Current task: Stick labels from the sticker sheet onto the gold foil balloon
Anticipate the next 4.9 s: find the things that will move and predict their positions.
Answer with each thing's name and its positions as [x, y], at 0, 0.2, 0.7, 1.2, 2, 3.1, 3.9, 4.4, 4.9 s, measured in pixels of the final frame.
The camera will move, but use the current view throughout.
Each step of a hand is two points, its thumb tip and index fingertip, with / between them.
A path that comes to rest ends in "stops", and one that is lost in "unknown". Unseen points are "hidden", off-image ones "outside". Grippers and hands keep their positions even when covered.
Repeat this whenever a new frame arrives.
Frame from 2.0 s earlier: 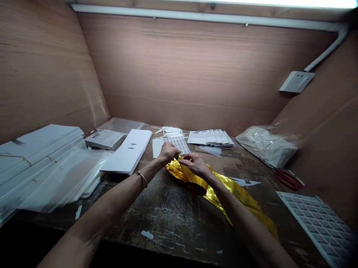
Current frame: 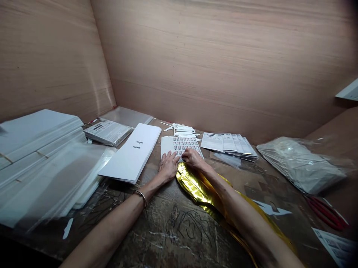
gold foil balloon: [221, 203] [221, 203] [221, 203] [221, 203] [221, 203] [221, 203] [221, 203] [250, 222] [254, 226]
small white label: hidden hidden [181, 155] [194, 159] [192, 169] hidden hidden hidden hidden
left hand: [178, 162]/[180, 159] [178, 162]/[180, 159] [177, 162]/[180, 160] [183, 155]/[181, 161] [179, 171]/[177, 181] [194, 197]/[193, 184] unknown
right hand: [185, 158]/[183, 161] [183, 157]/[182, 158] [183, 156]/[181, 154] [193, 158]/[197, 157] [192, 171]/[194, 169] [194, 172]/[192, 170] [192, 173]/[194, 174] [195, 172]/[194, 173] [197, 171]/[197, 174]

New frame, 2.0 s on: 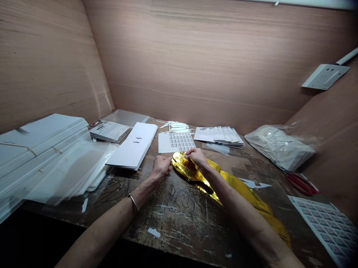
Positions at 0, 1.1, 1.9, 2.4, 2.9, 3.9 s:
left hand: [173, 157]/[172, 165] [187, 177]/[186, 168] unknown
right hand: [185, 157]/[187, 155] [187, 159]/[185, 157] [185, 160]/[187, 160] [187, 158]/[187, 160] [188, 156]/[189, 159] [204, 154]/[204, 154]

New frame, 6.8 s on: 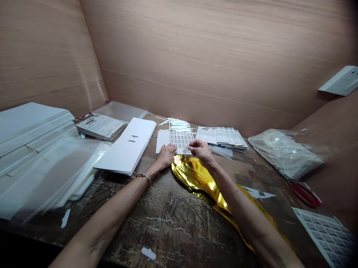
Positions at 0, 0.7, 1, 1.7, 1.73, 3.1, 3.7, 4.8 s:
gold foil balloon: [220, 197] [220, 197] [220, 197] [220, 197] [220, 197] [220, 197] [220, 197] [262, 220]
small white label: [189, 147] [189, 159] [187, 160] [183, 163] [183, 163] hidden hidden hidden
left hand: [175, 152]/[178, 152] [172, 164]/[175, 163] [175, 161]/[176, 162] [183, 167]/[180, 169] [184, 168]/[180, 170] [187, 179]/[186, 176] [178, 162]/[173, 162] [221, 149]/[214, 160]
right hand: [188, 148]/[191, 147] [189, 163]/[189, 161] [189, 162]/[190, 159] [184, 163]/[186, 165] [184, 164]/[186, 166] [186, 162]/[187, 160] [182, 165]/[191, 161] [212, 173]/[210, 176]

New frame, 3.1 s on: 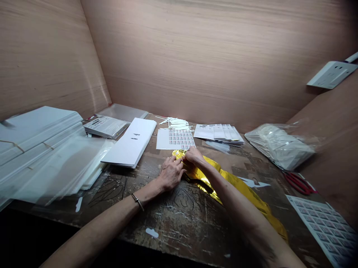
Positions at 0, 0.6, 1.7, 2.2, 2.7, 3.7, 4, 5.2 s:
gold foil balloon: [230, 184] [230, 184] [238, 189] hidden hidden hidden hidden hidden
small white label: hidden hidden hidden hidden hidden [180, 143] [184, 140] [189, 153]
left hand: [185, 169]/[184, 168] [177, 156]/[172, 156] [213, 140]/[208, 150] [179, 147]/[178, 151] [180, 147]/[180, 150] [177, 147]/[180, 147] [178, 147]/[180, 146] [175, 150]/[175, 158]
right hand: [185, 156]/[185, 155] [181, 159]/[189, 155] [207, 162]/[206, 165] unknown

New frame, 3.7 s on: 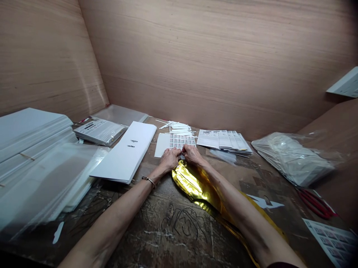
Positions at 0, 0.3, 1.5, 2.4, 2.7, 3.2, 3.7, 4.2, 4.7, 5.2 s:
gold foil balloon: [219, 201] [219, 201] [219, 201] [219, 201] [219, 201] [219, 201] [219, 201] [219, 201] [245, 218] [244, 216]
small white label: [182, 152] [188, 150] [193, 169] [185, 169] hidden hidden hidden hidden hidden hidden
left hand: [179, 157]/[183, 157] [179, 157]/[182, 156] [177, 165]/[177, 175] [174, 173]/[172, 184] [184, 183]/[185, 184] [187, 190]/[186, 189] [184, 182]/[183, 183] [176, 167]/[173, 165] [182, 161]/[182, 162] [189, 160]/[182, 163]
right hand: [184, 154]/[183, 153] [188, 151]/[191, 150] [193, 171]/[195, 173] [185, 170]/[186, 169] [186, 170]/[188, 169] [184, 172]/[187, 170] [184, 170]/[191, 166] [187, 169]/[191, 167] [182, 175]/[186, 172] [191, 168]/[194, 174]

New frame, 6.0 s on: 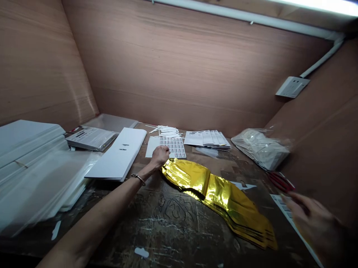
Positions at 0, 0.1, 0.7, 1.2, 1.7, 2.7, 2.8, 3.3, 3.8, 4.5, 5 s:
small white label: hidden hidden hidden hidden [175, 152] [172, 160] [171, 160] [172, 165] [174, 164] [174, 165] hidden
left hand: [169, 153]/[169, 154] [172, 153]/[172, 154] [174, 156]/[174, 151] [174, 156]/[174, 151] [174, 156]/[174, 152] [172, 162]/[168, 168] [171, 166]/[168, 169] [171, 170]/[169, 170] [168, 163]/[166, 171] [164, 166]/[163, 176] [175, 181]/[174, 179]

